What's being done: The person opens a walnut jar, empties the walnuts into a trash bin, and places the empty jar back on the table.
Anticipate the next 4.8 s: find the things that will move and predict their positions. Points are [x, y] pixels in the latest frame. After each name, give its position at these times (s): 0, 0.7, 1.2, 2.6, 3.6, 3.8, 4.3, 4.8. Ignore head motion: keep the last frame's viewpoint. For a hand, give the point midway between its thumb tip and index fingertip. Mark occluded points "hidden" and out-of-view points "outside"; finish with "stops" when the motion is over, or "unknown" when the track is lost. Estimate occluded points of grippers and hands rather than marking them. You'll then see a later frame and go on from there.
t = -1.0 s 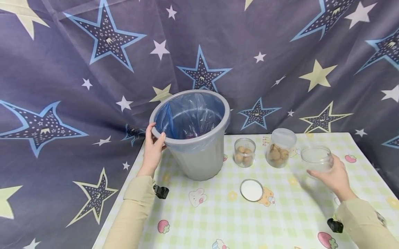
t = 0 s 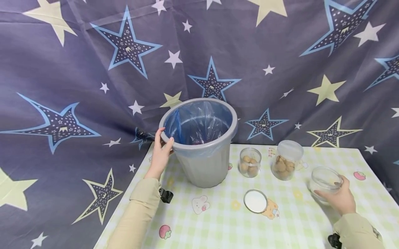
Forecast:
right hand: [322, 181] [329, 184] [333, 174] [291, 160] [281, 161] [281, 160] [282, 161] [282, 163]

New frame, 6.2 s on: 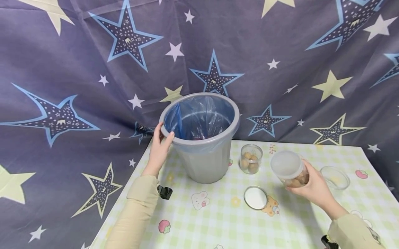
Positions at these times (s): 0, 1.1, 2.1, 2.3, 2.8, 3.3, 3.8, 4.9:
tall clear plastic jar: [292, 171] [280, 176] [263, 183] [261, 183] [259, 185] [258, 186] [255, 185] [255, 184]
translucent plastic lid: [286, 163] [274, 170] [252, 177] [250, 178] [247, 180] [246, 179] [243, 179] [244, 176]
bunch of walnuts: [297, 178] [287, 185] [270, 187] [268, 188] [264, 189] [262, 189] [259, 189] [259, 189]
left hand: [163, 127] [183, 147] [247, 181] [252, 184] [252, 185] [250, 182] [247, 181] [246, 173]
right hand: [283, 173] [275, 179] [257, 182] [255, 182] [252, 184] [250, 184] [247, 183] [247, 183]

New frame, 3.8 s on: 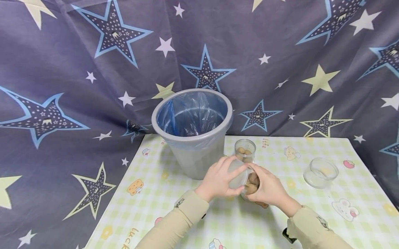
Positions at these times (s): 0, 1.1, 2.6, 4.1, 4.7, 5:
tall clear plastic jar: [248, 179] [248, 178] [252, 182] [256, 186] stops
translucent plastic lid: [237, 174] [238, 171] [241, 176] [243, 181] stops
bunch of walnuts: [252, 183] [252, 183] [258, 186] [262, 189] stops
left hand: [241, 175] [240, 168] [240, 172] [242, 183] [241, 184] [242, 179]
right hand: [241, 178] [241, 177] [246, 181] [251, 184] stops

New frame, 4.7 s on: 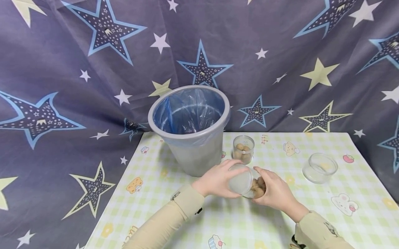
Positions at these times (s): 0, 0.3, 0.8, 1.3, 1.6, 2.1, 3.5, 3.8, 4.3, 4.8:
tall clear plastic jar: [253, 183] [254, 183] [253, 183] [254, 182] [255, 181] [260, 176] [270, 170] stops
translucent plastic lid: [240, 178] [240, 178] [239, 178] [237, 178] [234, 177] [226, 178] [224, 188] [223, 190] [222, 193] [221, 194]
bunch of walnuts: [259, 187] [258, 186] [258, 187] [259, 186] [260, 185] [266, 183] [272, 176] stops
left hand: [239, 182] [239, 176] [237, 184] [236, 178] [234, 175] [226, 176] [221, 183] [218, 184] [217, 189] [217, 191]
right hand: [247, 183] [247, 182] [247, 182] [247, 181] [249, 180] [256, 177] [266, 172] stops

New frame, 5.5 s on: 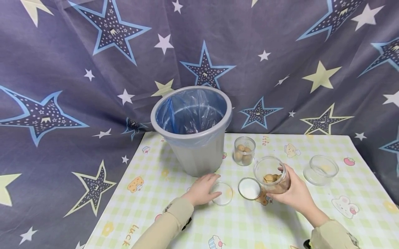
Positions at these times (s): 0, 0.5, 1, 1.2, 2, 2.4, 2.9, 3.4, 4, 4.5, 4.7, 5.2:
tall clear plastic jar: [272, 175] [272, 175] [272, 175] [272, 175] [269, 164] [264, 135] [250, 101] [236, 104] stops
bunch of walnuts: [274, 181] [273, 182] [273, 181] [273, 181] [271, 170] [267, 143] [261, 108] [246, 109] [235, 108] [226, 107] [223, 107] [220, 113]
left hand: [215, 183] [192, 169] [156, 151] [146, 136] [157, 122] stops
right hand: [268, 178] [267, 178] [268, 177] [267, 177] [264, 167] [261, 139] [249, 107] [236, 105] [232, 101] [229, 100] stops

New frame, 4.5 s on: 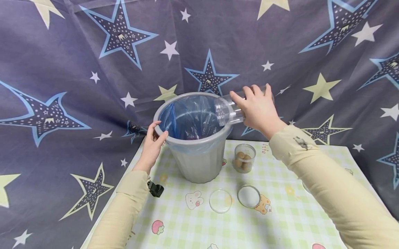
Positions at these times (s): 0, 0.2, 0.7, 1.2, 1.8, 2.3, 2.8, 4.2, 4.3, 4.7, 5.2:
tall clear plastic jar: [240, 109] [240, 109] [239, 109] [237, 109] [233, 108] [229, 104] [233, 106] [278, 143] [280, 146] [279, 156] [282, 157]
bunch of walnuts: [230, 114] [226, 114] [224, 119] [220, 121] [221, 120] hidden hidden hidden hidden hidden hidden
right hand: [233, 107] [232, 106] [230, 107] [228, 103] [220, 102] [212, 103] [227, 102] [272, 143] [275, 145] [277, 154] [279, 156]

